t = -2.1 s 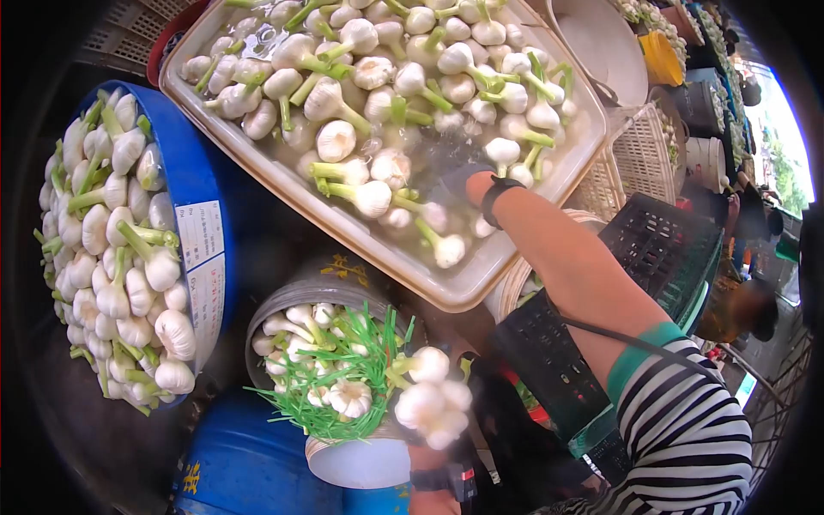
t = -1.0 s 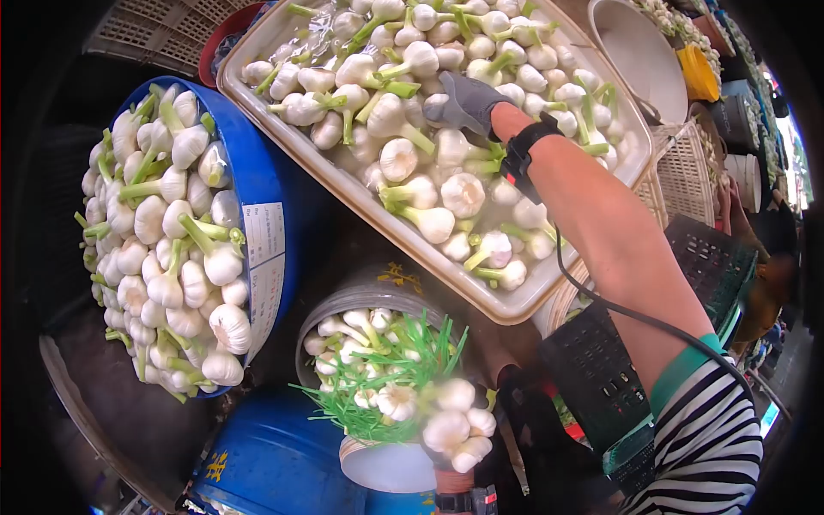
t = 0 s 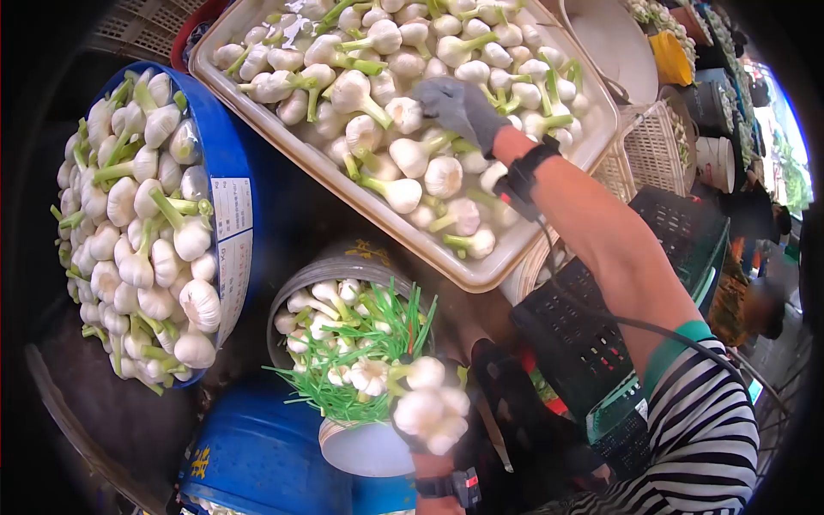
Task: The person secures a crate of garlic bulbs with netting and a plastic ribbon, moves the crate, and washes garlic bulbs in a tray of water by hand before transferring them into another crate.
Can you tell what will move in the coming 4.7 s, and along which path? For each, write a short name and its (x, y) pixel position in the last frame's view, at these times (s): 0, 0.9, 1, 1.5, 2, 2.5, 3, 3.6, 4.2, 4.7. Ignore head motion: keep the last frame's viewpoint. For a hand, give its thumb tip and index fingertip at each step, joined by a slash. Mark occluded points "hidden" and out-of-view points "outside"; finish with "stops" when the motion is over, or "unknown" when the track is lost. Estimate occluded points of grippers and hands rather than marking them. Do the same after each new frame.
bunch of garlic bulbs: (431, 404) (419, 437) (416, 446) (413, 453) (420, 490) (645, 485) (681, 440) hidden hidden hidden
mint green plastic colander: hidden hidden hidden (684, 320) (684, 320) (684, 320) (719, 338) (738, 372) (681, 170) (648, 97)
left hand: (427, 410)/(422, 406) (419, 443)/(410, 437) (414, 452)/(404, 446) (409, 456)/(397, 449) (414, 492)/(397, 482) (650, 490)/(650, 474) (685, 445)/(693, 424) (685, 384)/(688, 357) (636, 217)/(618, 206) (429, 26)/(401, 14)
right hand: (421, 95)/(418, 97) (524, 180)/(520, 224) (490, 269)/(487, 274) (440, 174)/(453, 174) (552, 346)/(536, 313) (656, 375)/(661, 350) (686, 392)/(708, 368) (707, 429)/(729, 402) (732, 285)/(726, 251) (662, 180)/(651, 193)

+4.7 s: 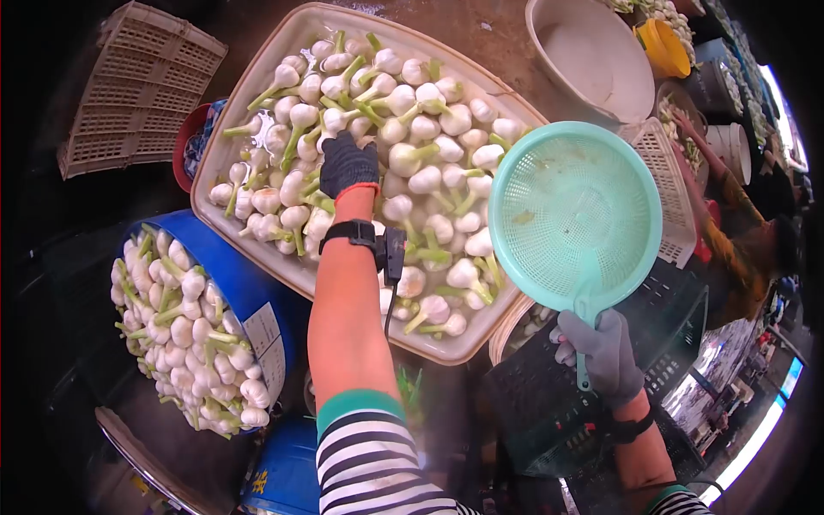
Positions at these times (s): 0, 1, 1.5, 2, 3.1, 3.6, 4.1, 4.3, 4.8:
mint green plastic colander: (575, 216) (556, 173) stops
garlic bulb with green stem: (335, 125) (430, 267) (425, 269) (436, 129) hidden hidden hidden hidden hidden
garlic bulb with green stem: hidden hidden hidden hidden (270, 231) (460, 333) (556, 359) (572, 374) (603, 414)
left hand: (372, 147)/(345, 138) (418, 280)/(415, 273) (394, 281)/(398, 282) (321, 330)/(318, 335) (281, 233)/(277, 241) (439, 350)/(430, 333) (433, 369)/(413, 342) (483, 410)/(462, 360) (527, 427)/(527, 420)
right hand: (570, 318)/(562, 324) (443, 300)/(421, 229) (416, 291)/(409, 252) (424, 143)/(437, 119) (648, 418)/(651, 394) (476, 376)/(472, 322) (562, 355)/(547, 330) (574, 371)/(568, 338) (617, 425)/(627, 396)

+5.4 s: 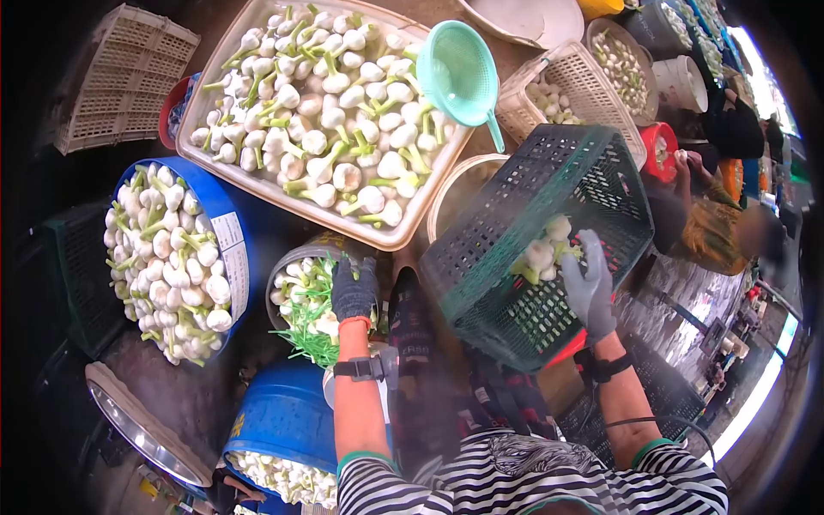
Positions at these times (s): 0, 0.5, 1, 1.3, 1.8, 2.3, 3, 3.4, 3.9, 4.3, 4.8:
bunch of garlic bulbs: (546, 251) (546, 251) (546, 251) (546, 251) (546, 251) (546, 251) (549, 248) (532, 242) stops
mint green plastic colander: (458, 73) (457, 75) (509, 130) (441, 109) (586, 122) (679, 265) (668, 264) (675, 270) (674, 274) (675, 272) (611, 227)
garlic bulb with green stem: hidden (387, 163) (366, 132) (313, 136) (561, 321) (581, 251) hidden hidden hidden hidden hidden
left hand: (369, 261)/(347, 261) (431, 158)/(396, 145) (363, 156)/(364, 148) (326, 138)/(323, 137) (562, 299)/(552, 293) (579, 271)/(584, 248) (527, 238)/(529, 237) (524, 230)/(499, 225) (554, 278)/(539, 258) (576, 261)/(560, 242) (554, 274)/(550, 265)
right hand: (575, 252)/(584, 234) (477, 96)/(475, 96) (471, 122)/(470, 118) (465, 112)/(470, 113) (625, 164)/(638, 141) (665, 311)/(663, 300) (660, 318)/(654, 305) (665, 321)/(659, 311) (664, 323)/(656, 313) (660, 322)/(659, 310) (626, 279)/(635, 265)

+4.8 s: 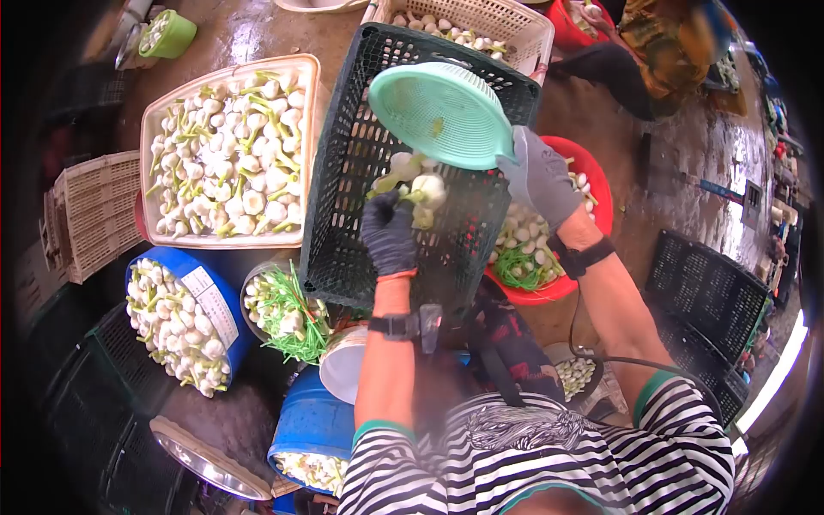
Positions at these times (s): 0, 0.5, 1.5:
garlic bulb with green stem: (427, 192) (434, 269) (338, 415)
left hand: (405, 200)/(392, 193) (389, 274)/(375, 249) (299, 412)/(310, 401)
right hand: (504, 161)/(513, 137) (437, 294)/(416, 279) (330, 494)/(318, 471)

